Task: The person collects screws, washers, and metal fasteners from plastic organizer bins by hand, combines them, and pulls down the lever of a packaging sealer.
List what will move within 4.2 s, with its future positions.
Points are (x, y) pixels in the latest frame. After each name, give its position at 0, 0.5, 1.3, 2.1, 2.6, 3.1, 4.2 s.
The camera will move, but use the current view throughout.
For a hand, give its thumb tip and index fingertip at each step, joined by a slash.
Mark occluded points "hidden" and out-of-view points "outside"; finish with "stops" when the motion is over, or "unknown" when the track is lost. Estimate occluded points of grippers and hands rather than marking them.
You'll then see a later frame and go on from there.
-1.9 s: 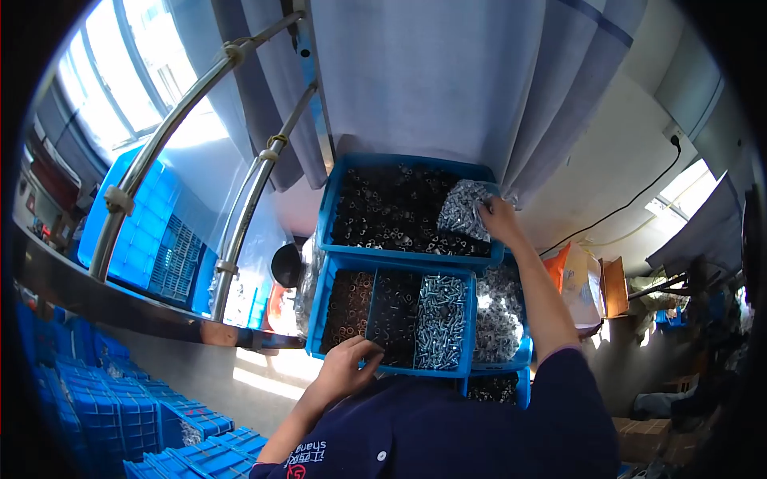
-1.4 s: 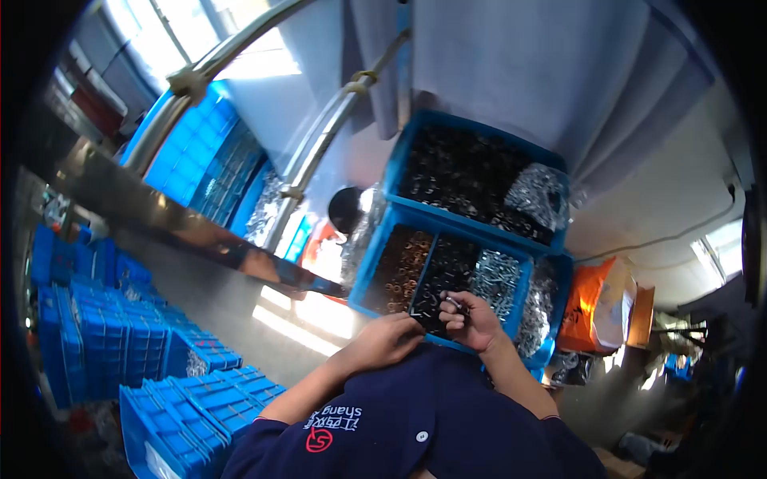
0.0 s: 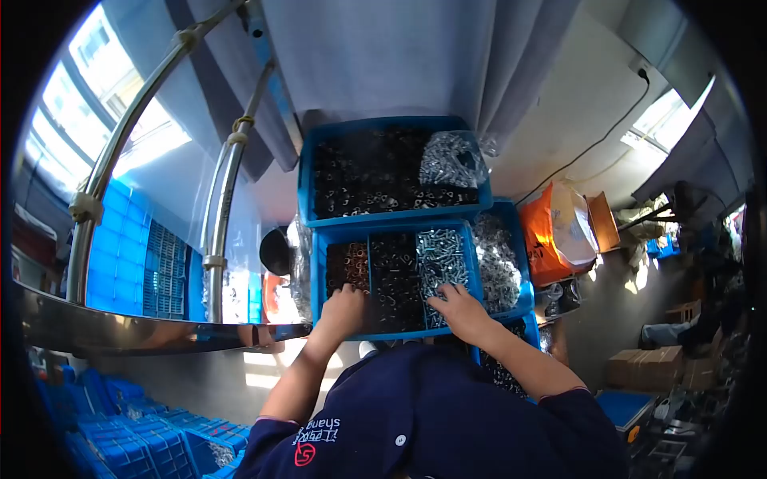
left hand: (350, 310)/(354, 300) (351, 303)/(346, 306) (386, 267)/(380, 279) (382, 274)/(381, 285) (374, 290)/(372, 307) (452, 292)/(437, 277) (317, 353)/(300, 325)
right hand: (448, 312)/(431, 299) (454, 296)/(451, 290) (431, 271)/(443, 264) (459, 155)/(461, 153) (471, 157)/(476, 154) (452, 261)/(435, 264) (257, 235)/(262, 248)

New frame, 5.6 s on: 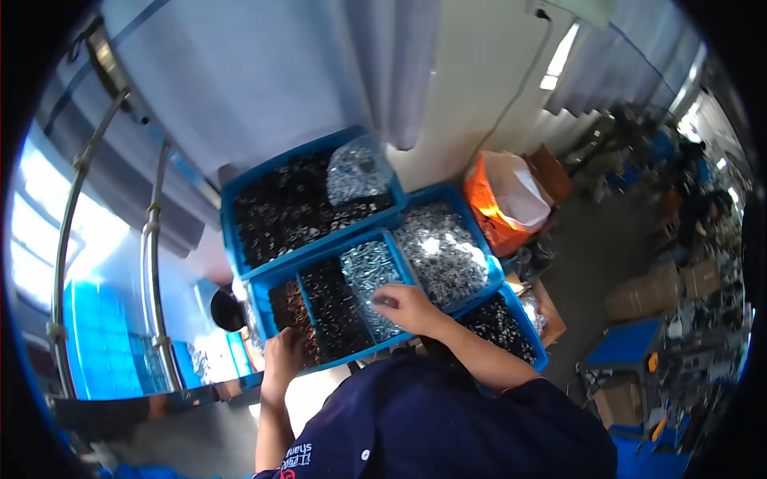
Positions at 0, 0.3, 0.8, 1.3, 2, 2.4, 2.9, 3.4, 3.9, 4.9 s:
handful of screws and washers: (381, 301) (390, 278) (379, 237) (369, 200) (304, 218) (321, 255) (343, 302) hidden hidden hidden
left hand: (303, 339)/(301, 335) (282, 342)/(286, 338) (317, 333)/(313, 335) (330, 295)/(318, 294) (306, 342)/(297, 342) (360, 315)/(361, 304) (305, 375)/(300, 368) (279, 394)/(274, 387) (287, 390)/(262, 361) (301, 339)/(303, 339)
right hand: (375, 309)/(374, 300) (393, 266)/(388, 270) (376, 174)/(373, 172) (360, 177)/(364, 195) (295, 201)/(299, 214) (358, 286)/(345, 293) (337, 284)/(327, 294) (188, 292)/(192, 303) (323, 247)/(324, 249) (382, 308)/(380, 306)

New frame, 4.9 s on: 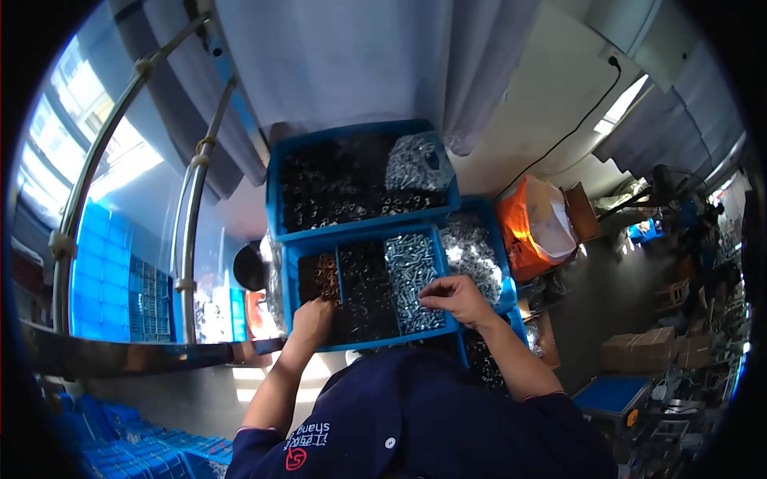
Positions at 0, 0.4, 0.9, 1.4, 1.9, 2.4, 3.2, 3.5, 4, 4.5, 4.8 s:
handful of screws and washers: hidden (461, 230) (438, 233) (418, 236) (418, 243) (418, 249) (370, 274) hidden hidden hidden hidden
left hand: (324, 314)/(325, 315) (327, 325)/(325, 322) (299, 306)/(304, 303) (370, 268)/(355, 271) (364, 276)/(350, 276) (373, 272)/(357, 260) (322, 346)/(317, 339) (295, 371)/(290, 362) (292, 361)/(277, 332) (313, 336)/(314, 321) (323, 290)/(325, 286)
right hand: (424, 300)/(421, 298) (461, 206)/(460, 220) (432, 168)/(430, 167) (402, 211)/(420, 230) (354, 207)/(358, 200) (414, 237)/(405, 247) (368, 254)/(356, 263) (240, 243)/(240, 258) (331, 195)/(319, 200) (418, 321)/(406, 305) (419, 314)/(410, 307)

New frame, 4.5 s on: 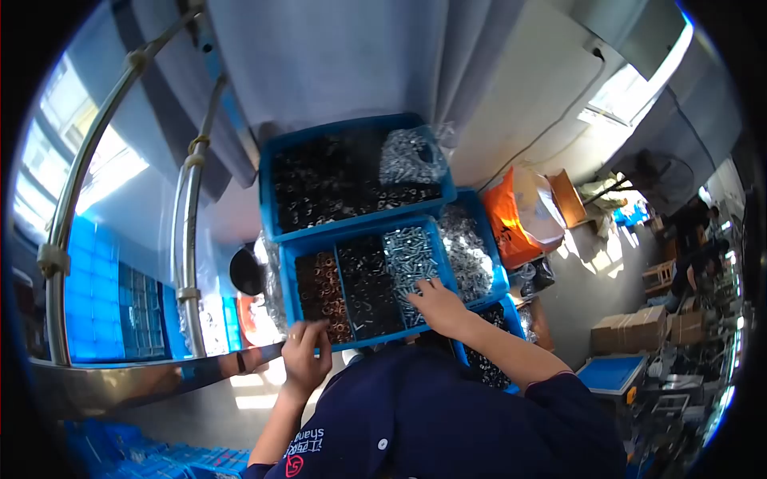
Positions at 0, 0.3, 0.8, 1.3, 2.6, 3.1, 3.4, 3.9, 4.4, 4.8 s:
handful of screws and washers: hidden hidden hidden (448, 251) (451, 204) (438, 233) (430, 250) (417, 278) (416, 284) hidden
left hand: (322, 336)/(324, 320) (324, 289)/(325, 285) (322, 299)/(325, 300) (333, 305)/(335, 303) (356, 295)/(356, 286) (357, 301)/(354, 296) (359, 298)/(362, 291) (410, 284)/(408, 273) (365, 324)/(366, 314) (310, 369)/(300, 351)
right hand: (423, 312)/(410, 298) (423, 305)/(413, 299) (422, 301)/(418, 299) (448, 238)/(449, 247) (447, 187)/(443, 200) (339, 204)/(341, 198) (336, 188)/(344, 189) (408, 250)/(400, 257) (414, 265)/(408, 272) (244, 241)/(244, 259)

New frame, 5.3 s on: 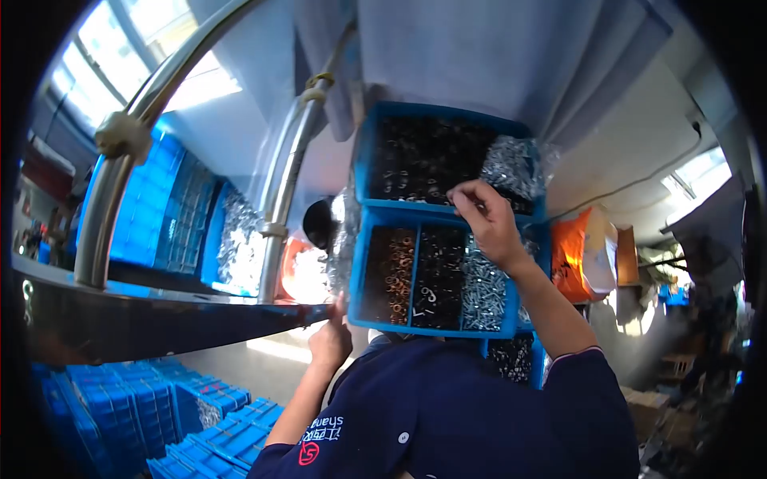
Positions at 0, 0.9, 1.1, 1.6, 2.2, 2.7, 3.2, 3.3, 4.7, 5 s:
handful of screws and washers: hidden hidden hidden (541, 244) hidden hidden (480, 230) (472, 261) hidden hidden
left hand: (342, 329)/(337, 295) (388, 290)/(387, 293) (394, 293)/(394, 291) (424, 287)/(424, 291) (425, 295)/(424, 294) (448, 307)/(443, 298) (427, 306)/(424, 289) (459, 297)/(458, 279) (341, 339)/(336, 303) (351, 338)/(350, 316)
right hand: (458, 198)/(454, 198) (476, 314)/(474, 307) (477, 308)/(476, 302) (542, 227)/(541, 248) (520, 161)/(523, 159) (432, 180)/(441, 174) (475, 214)/(470, 220) (472, 241)/(461, 244) (431, 183)/(417, 192) (480, 301)/(476, 278)

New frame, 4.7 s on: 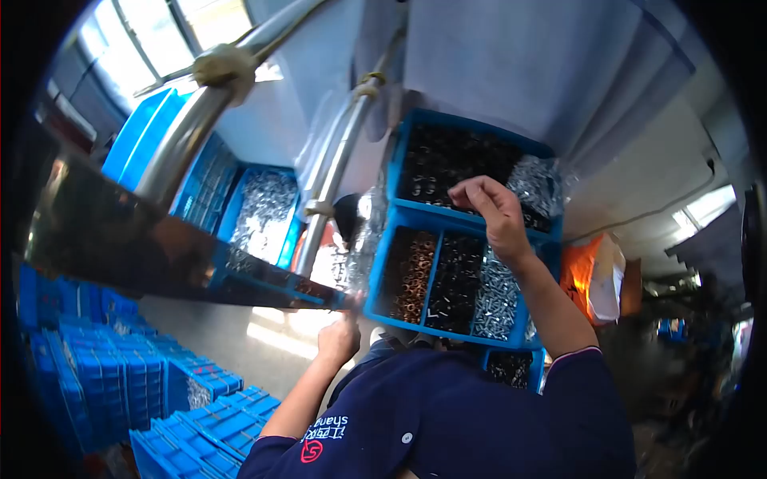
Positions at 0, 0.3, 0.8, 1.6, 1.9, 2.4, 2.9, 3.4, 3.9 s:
handful of screws and washers: hidden hidden hidden (527, 303) hidden hidden hidden (490, 191) hidden
left hand: (353, 332)/(353, 296) (366, 331)/(368, 309) (407, 285)/(409, 282) (421, 273)/(425, 272) (452, 281)/(444, 274) (459, 298)/(453, 290) (462, 321)/(455, 311) (432, 328)/(422, 319) (498, 296)/(503, 286)
right hand: (470, 187)/(456, 194) (493, 309)/(492, 286) (494, 316)/(494, 302) (531, 287)/(528, 292) (542, 248)/(539, 270) (540, 183)/(542, 183) (495, 179)/(499, 192) (480, 177)/(478, 188) (496, 280)/(487, 279)

